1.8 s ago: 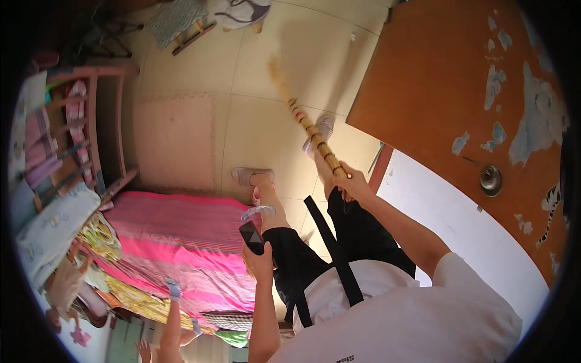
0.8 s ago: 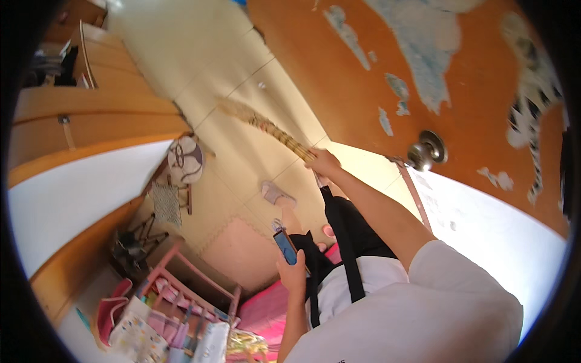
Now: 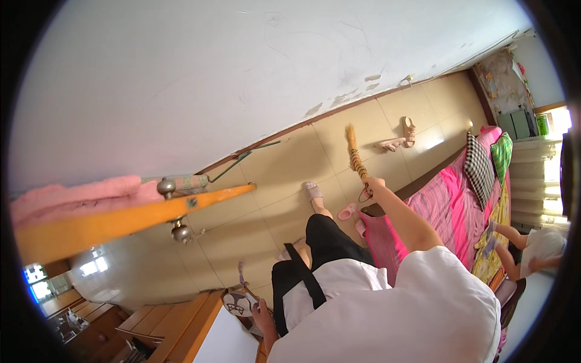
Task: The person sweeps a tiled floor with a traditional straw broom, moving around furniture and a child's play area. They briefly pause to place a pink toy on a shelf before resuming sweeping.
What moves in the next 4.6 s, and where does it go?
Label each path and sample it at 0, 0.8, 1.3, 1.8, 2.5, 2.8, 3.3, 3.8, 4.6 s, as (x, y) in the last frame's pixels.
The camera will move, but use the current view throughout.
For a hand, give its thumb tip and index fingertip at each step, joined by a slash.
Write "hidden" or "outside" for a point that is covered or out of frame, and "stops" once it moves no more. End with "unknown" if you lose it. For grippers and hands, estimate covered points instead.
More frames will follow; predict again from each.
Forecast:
straw broom: (356, 159) (279, 161) (296, 185) (316, 206) (171, 271) (176, 276) (247, 260) (243, 261) (238, 263)
smartphone with strap: (251, 296) (297, 284) (313, 310) (303, 348) (292, 338) (296, 341) (341, 344) (330, 358) (375, 359)
small white paper scrap: (202, 233) (202, 233) (202, 233) (202, 233) (173, 242) (165, 249) (153, 259) stops
left hand: (262, 299)/(259, 301) (316, 293)/(304, 300) (329, 309)/(322, 314) (314, 343)/(313, 345) (288, 339)/(293, 340) (290, 344)/(296, 344) (333, 354)/(339, 350) outside/(319, 360) (295, 355)/(299, 342)
right hand: (362, 180)/(366, 183) (312, 172)/(307, 170) (334, 194)/(329, 188) (329, 217)/(332, 216) (182, 275)/(183, 273) (197, 274)/(194, 264) (258, 248)/(260, 249) (270, 262)/(272, 261) (249, 241)/(251, 239)

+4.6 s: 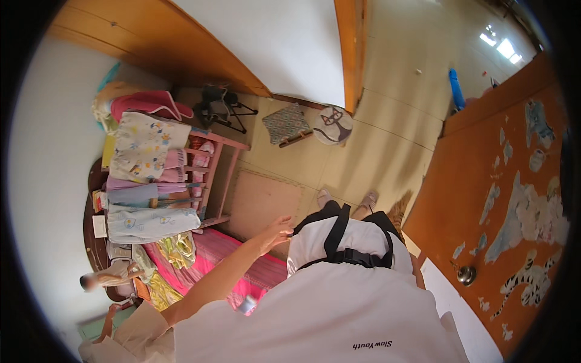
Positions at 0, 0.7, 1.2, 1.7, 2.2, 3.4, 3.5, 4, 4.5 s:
straw broom: (397, 216) (400, 208) (397, 195) (396, 231) (408, 176) (438, 150) (435, 147) (440, 38) (415, 51)
pink toy bubble gun: hidden outside (204, 358) (240, 340) (344, 260) outside outside outside outside
small white paper scrap: (418, 71) (418, 71) (418, 71) (418, 71) (418, 71) (418, 71) (418, 71) (414, 49) outside
left hand: (294, 226)/(293, 217) (256, 259)/(242, 251) (207, 317)/(208, 300) (225, 305)/(232, 295) (314, 220)/(327, 213) outside outside stops
right hand: (406, 252)/(406, 255) (413, 229)/(412, 234) (407, 215)/(408, 219) (400, 241)/(400, 244) (405, 210)/(405, 210) (435, 163)/(435, 165) (440, 152)/(440, 156) (434, 42)/(435, 45) (425, 65)/(422, 67)

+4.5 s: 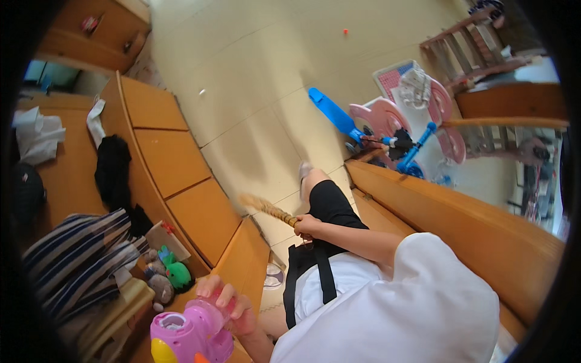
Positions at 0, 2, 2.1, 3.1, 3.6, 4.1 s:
straw broom: (271, 210) (178, 57) (172, 65) (179, 107) (161, 24) (157, 29)
pink toy bubble gun: (191, 336) (70, 81) (68, 83) (63, 103) (63, 49) (59, 51)
left hand: (196, 304)/(202, 296) (76, 73)/(87, 66) (75, 74)/(85, 67) (75, 77)/(82, 74) (72, 46)/(79, 41) (65, 49)/(71, 44)
right hand: (296, 233)/(293, 226) (198, 55)/(200, 55) (194, 61)/(196, 62) (186, 99)/(189, 99) (167, 31)/(171, 31) (172, 18)/(173, 19)

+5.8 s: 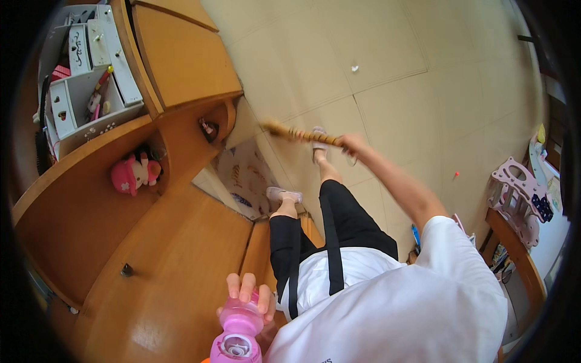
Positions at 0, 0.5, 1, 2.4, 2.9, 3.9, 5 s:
straw broom: (300, 135) (287, 98) (312, 15) (376, 61) (393, 11) hidden hidden
pink toy bubble gun: (238, 338) (166, 309) (99, 190) hidden hidden outside hidden
small white paper scrap: (355, 68) (355, 68) (355, 68) (355, 68) (428, 14) hidden hidden
left hand: (221, 306)/(236, 292) (159, 265)/(174, 259) (102, 142)/(133, 115) outside unknown
right hand: (342, 139)/(344, 141) (316, 127)/(319, 131) (339, 42)/(340, 45) (417, 94)/(415, 90) (410, 52)/(411, 53) unknown

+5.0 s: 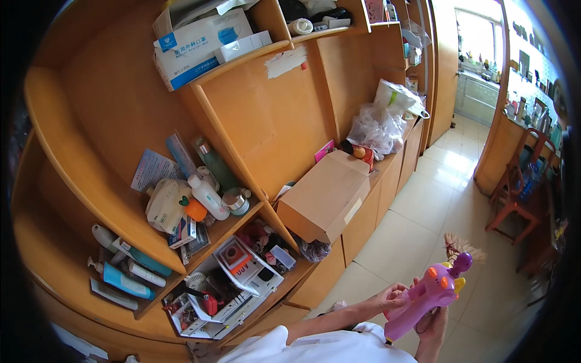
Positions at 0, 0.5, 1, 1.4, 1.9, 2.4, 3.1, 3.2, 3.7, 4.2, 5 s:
straw broom: (457, 251) (462, 223) (460, 261) (453, 293) (466, 262) (483, 178) (476, 185) (476, 187) (479, 196) stops
pink toy bubble gun: (427, 295) (424, 281) (389, 196) (397, 120) (418, 79) (408, 20) outside outside (367, 1) stops
left hand: (405, 298)/(410, 291) (408, 290)/(411, 270) (393, 215)/(377, 185) (401, 130)/(381, 115) (424, 86)/(405, 75) (414, 30)/(396, 23) (394, 3)/outside (388, 4)/(373, 1) (370, 6)/(357, 2) (368, 7)/(364, 2) (369, 6)/(365, 2)
right hand: (444, 293)/(430, 281) (443, 286)/(436, 282) (450, 289)/(445, 289) (458, 286)/(452, 289) (477, 249)/(471, 254) (486, 180)/(485, 183) (475, 181)/(473, 183) (476, 182)/(474, 186) (480, 189)/(478, 194) stops

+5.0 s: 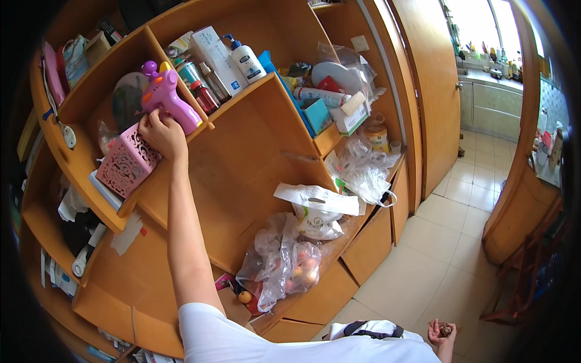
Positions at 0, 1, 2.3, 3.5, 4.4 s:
straw broom: (444, 329) (448, 323) (468, 222) (459, 195) (457, 222)
pink toy bubble gun: (167, 98) (156, 79) (286, 74) (290, 81) (314, 93)
left hand: (165, 113)/(158, 108) (175, 72)/(157, 75) (300, 72)/(284, 72) (303, 81)/(280, 81) (372, 180)/(361, 171)
right hand: (451, 322)/(441, 321) (452, 320)/(448, 324) (469, 214)/(462, 218) (460, 191)/(459, 194) (459, 236)/(456, 241)

